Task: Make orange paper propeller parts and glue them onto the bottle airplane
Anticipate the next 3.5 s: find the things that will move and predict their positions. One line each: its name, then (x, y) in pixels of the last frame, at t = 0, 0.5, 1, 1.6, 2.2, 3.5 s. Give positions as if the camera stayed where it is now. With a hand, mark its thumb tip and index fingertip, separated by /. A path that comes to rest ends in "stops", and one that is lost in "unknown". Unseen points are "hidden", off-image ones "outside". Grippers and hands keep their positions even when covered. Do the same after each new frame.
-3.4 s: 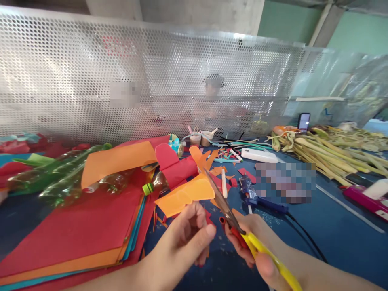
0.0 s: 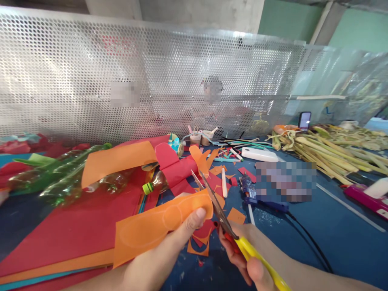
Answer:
orange paper strip with traced outlines: (163, 223) (164, 198) (164, 187) (166, 182) (167, 175) (172, 171)
left hand: (190, 213)/(190, 194) (198, 199)/(197, 189) (195, 191)/(196, 192) (197, 192)/(198, 199) (196, 191)/(196, 194) (195, 187)/(194, 200)
right hand: (251, 264)/(224, 255) (246, 249)/(233, 251) (245, 249)/(237, 249) (235, 249)/(239, 250) (234, 247)/(243, 251) (226, 241)/(244, 250)

